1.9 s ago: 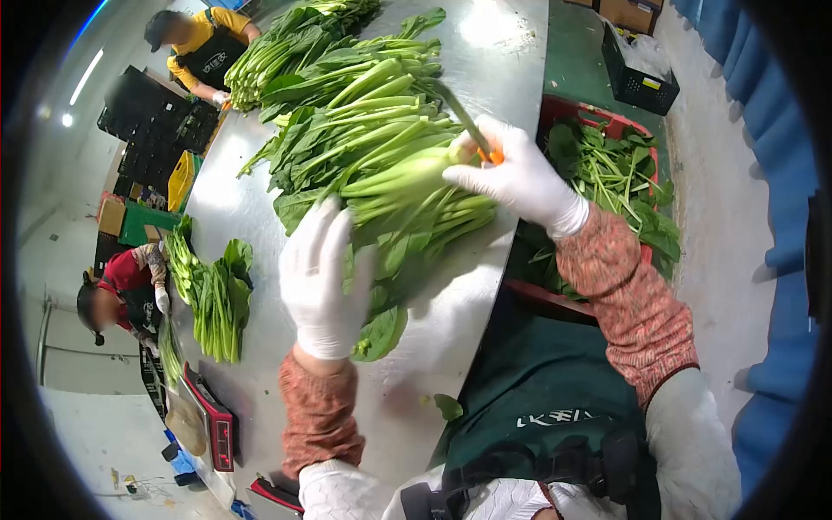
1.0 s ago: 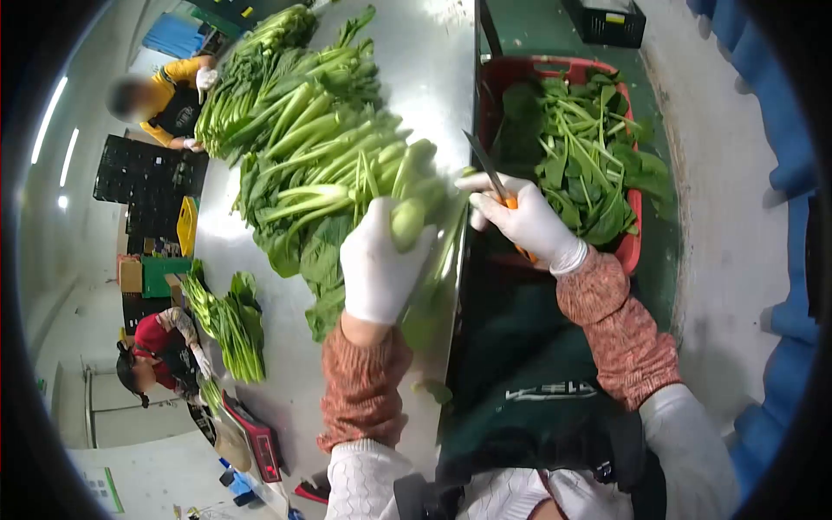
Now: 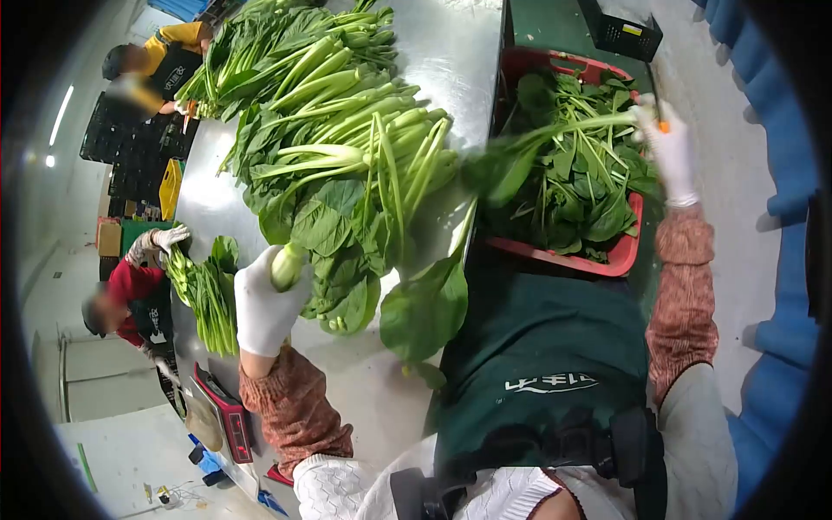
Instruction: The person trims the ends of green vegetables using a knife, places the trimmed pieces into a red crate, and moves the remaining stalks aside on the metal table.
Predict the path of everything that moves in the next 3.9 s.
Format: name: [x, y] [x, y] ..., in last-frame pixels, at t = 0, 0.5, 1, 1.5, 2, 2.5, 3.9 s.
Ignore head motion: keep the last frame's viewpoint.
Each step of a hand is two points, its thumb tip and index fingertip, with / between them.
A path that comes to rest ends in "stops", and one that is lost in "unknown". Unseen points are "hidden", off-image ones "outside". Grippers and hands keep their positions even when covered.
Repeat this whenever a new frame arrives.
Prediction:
orange-handled knife: [659, 117] [473, 124] [570, 118] [554, 148] [589, 167] [468, 212] [480, 149]
bunch of thick leafy stalks: [306, 266] [338, 267] [360, 209] [483, 204] [456, 207] [293, 339] [352, 298]
broad leaf with long stem: [429, 299] [429, 299] [443, 283] [485, 282] [466, 282] [466, 282] hidden
left hand: [305, 265]/[299, 258] [345, 255]/[342, 251] [389, 198]/[371, 172] [497, 199]/[490, 175] [475, 201]/[471, 167] [189, 338]/[181, 311] [349, 282]/[335, 260]
right hand: [636, 107]/[637, 100] [444, 132]/[444, 133] [538, 144]/[515, 125] [522, 174]/[509, 157] [573, 154]/[567, 158] [438, 220]/[441, 206] [437, 181]/[437, 164]

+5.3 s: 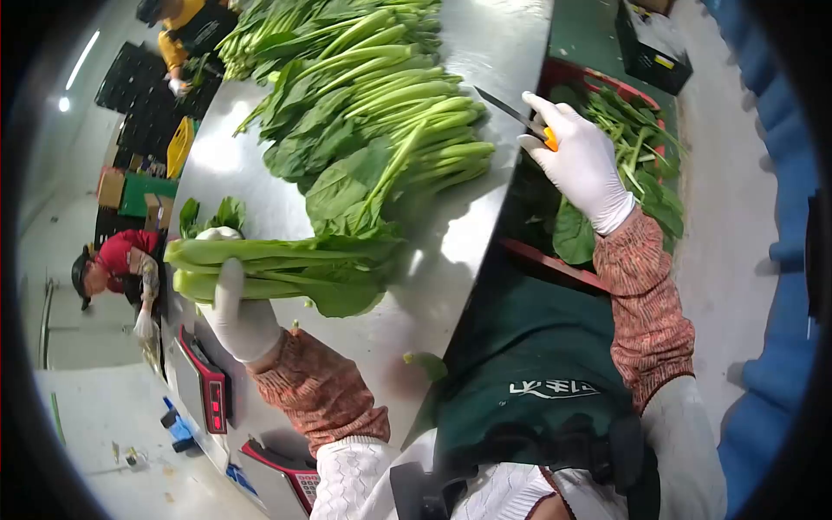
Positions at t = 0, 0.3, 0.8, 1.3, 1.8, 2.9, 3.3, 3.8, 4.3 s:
orange-handled knife: [536, 130] [419, 155] [577, 114] [501, 131] [603, 127] [658, 186] [655, 180] [602, 248] [634, 181]
bunch of thick leafy stalks: [286, 273] [268, 294] [266, 306] [267, 313] [408, 274] [575, 227] [479, 242] [490, 334] [425, 331]
large veined green leaf: [358, 188] [350, 195] [582, 228] [582, 228] [582, 228] [582, 228] [582, 228] hidden hidden
left hand: [229, 265]/[203, 229] [195, 306]/[182, 277] [180, 334]/[173, 307] [241, 309]/[210, 278] [418, 272]/[422, 234] [586, 242]/[585, 197] [461, 254]/[466, 200] [507, 310]/[527, 251] [415, 314]/[428, 262]
right hand: [528, 138]/[529, 102] [397, 163]/[405, 161] [555, 111]/[554, 83] [465, 133]/[468, 114] [555, 125]/[551, 112] [629, 188]/[610, 155] [638, 178]/[648, 168] [540, 240]/[529, 187] [624, 146]/[605, 127]

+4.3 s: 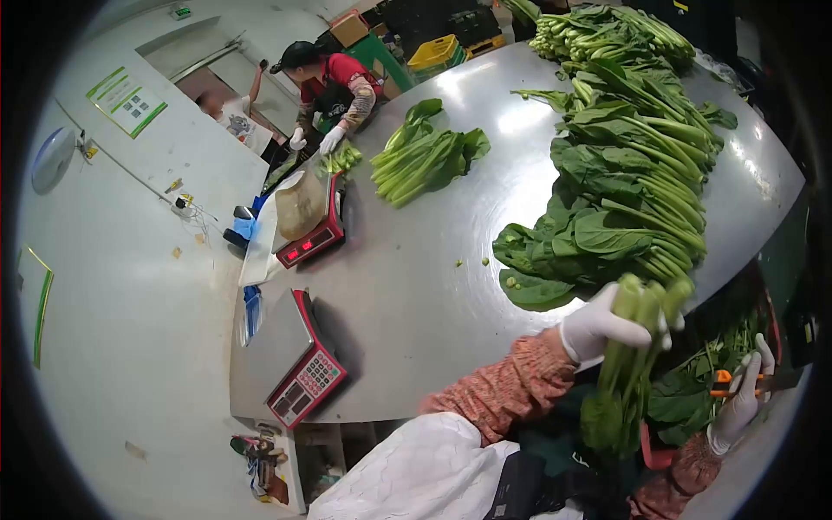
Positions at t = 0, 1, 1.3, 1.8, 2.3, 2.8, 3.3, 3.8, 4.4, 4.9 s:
orange-handled knife: [744, 383] [661, 420] [660, 421] hidden hidden hidden hidden hidden hidden hidden
bunch of thick leafy stalks: [629, 357] [576, 268] [559, 261] [543, 256] [497, 260] [475, 266] [495, 270] [527, 271] [534, 271] [539, 271]
left hand: [643, 343]/[662, 323] [499, 188]/[507, 169] [479, 190]/[487, 171] [454, 196]/[465, 175] [404, 224]/[419, 201] [388, 242]/[402, 218] [414, 237]/[425, 215] [449, 225]/[458, 206] unknown
right hand: [756, 358]/[757, 339] [657, 416]/[655, 421] [657, 416]/[656, 421] [657, 416]/[657, 420] [651, 415]/[653, 421] [648, 423]/[649, 429] [648, 432]/[647, 438] stops

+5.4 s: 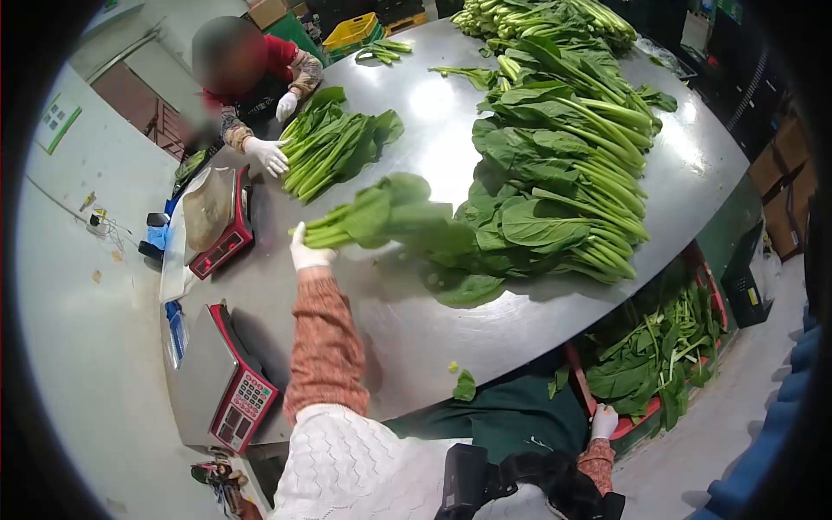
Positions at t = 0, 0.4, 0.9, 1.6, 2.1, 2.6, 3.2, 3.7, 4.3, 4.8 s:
orange-handled knife: hidden [604, 410] [602, 409] [604, 408] [605, 408] hidden hidden hidden [603, 408] [629, 402]
bunch of thick leafy stalks: [377, 221] [350, 168] stops
left hand: [297, 220]/[310, 216] [317, 194]/[335, 213] [470, 256]/[473, 246] [425, 275]/[414, 246] [451, 280]/[434, 268] [421, 292]/[420, 290] [481, 394]/[466, 341] [496, 379]/[514, 352] [687, 317]/[697, 299] [569, 249]/[568, 267]
right hand: [603, 402]/[598, 413] [602, 404]/[597, 413] [601, 404]/[597, 411] [600, 403]/[595, 407] [603, 401]/[596, 411] [603, 402]/[596, 412] [602, 402]/[596, 413] [602, 394]/[596, 404] [599, 400]/[597, 401] [650, 375]/[647, 375]

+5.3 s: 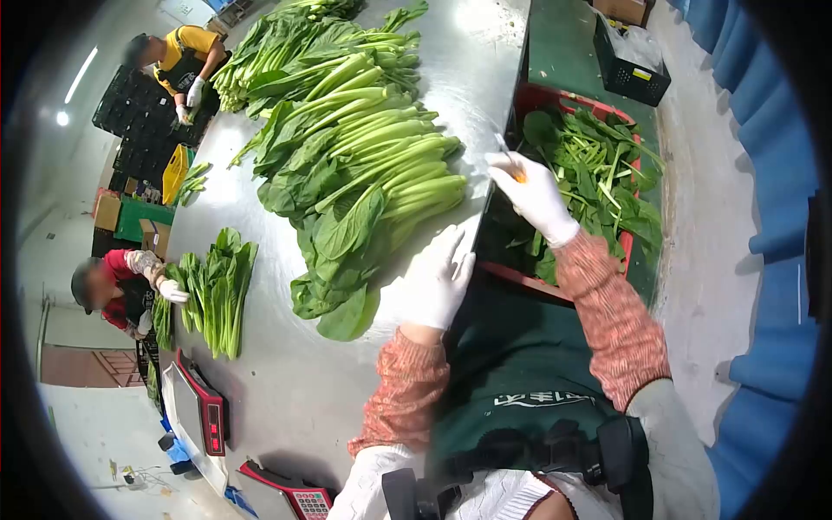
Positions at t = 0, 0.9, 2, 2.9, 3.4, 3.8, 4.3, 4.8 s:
orange-handled knife: [515, 169] [432, 159] [566, 220] [614, 183] [473, 143] [455, 133] [518, 211] [626, 153]
bunch of slim leafy stalks: hidden [377, 169] [517, 224] [491, 224] [443, 291] [392, 284] [438, 229] [544, 182]
left hand: [471, 253]/[462, 244] [467, 283]/[461, 265] [525, 232]/[520, 217] [522, 231]/[516, 223] [452, 272]/[440, 280] [397, 255]/[394, 237] [463, 219]/[444, 193] [563, 188]/[553, 167]
right hand: [496, 167]/[492, 157] [426, 160]/[426, 148] [557, 218]/[554, 198] [594, 174]/[595, 155] [456, 147]/[463, 147] [418, 147]/[426, 150] [512, 201]/[497, 177] [597, 168]/[580, 138]

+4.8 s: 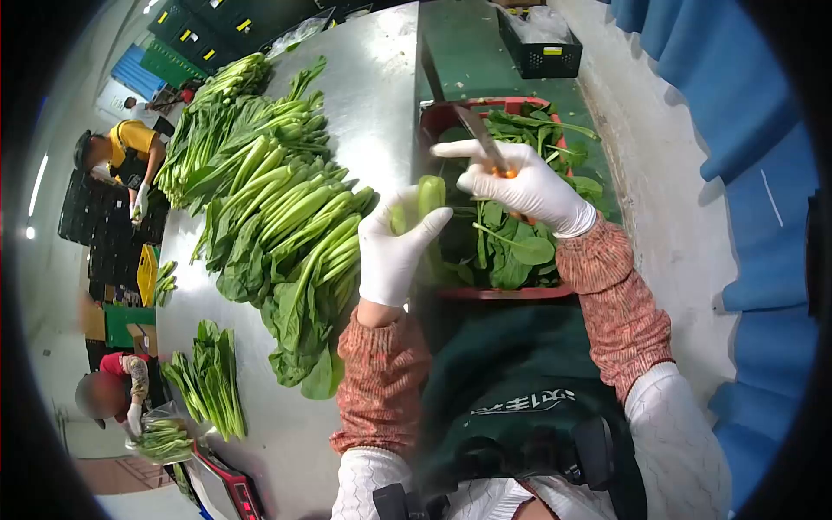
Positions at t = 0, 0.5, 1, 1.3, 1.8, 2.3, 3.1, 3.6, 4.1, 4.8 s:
orange-handled knife: [494, 156] [468, 188] [458, 157] [337, 211] [420, 152] [356, 212] [344, 257] [464, 182] [454, 196] [385, 229]
bunch of slim leafy stalks: [426, 214] [438, 260] [317, 382] [296, 387] [285, 394] [288, 394] [304, 308] [370, 272] [378, 278] [297, 371]
thin green stem: hidden hidden hidden [307, 214] [341, 181] hidden hidden hidden hidden hidden
left hand: [444, 214]/[433, 196] [446, 235]/[446, 217] [263, 346]/[274, 330] [256, 379]/[246, 357] [260, 375]/[258, 369] [260, 372]/[259, 367] [318, 307]/[281, 277] [391, 266]/[377, 240] [391, 274]/[381, 244] [237, 389]/[223, 364]
right hand: [464, 185]/[445, 160] [446, 217]/[441, 212] [448, 165]/[442, 144] [328, 214]/[324, 206] [394, 169]/[397, 169] [344, 228]/[355, 217] [317, 303]/[292, 268] [454, 182]/[430, 154] [457, 196]/[433, 173] [374, 243]/[369, 223]

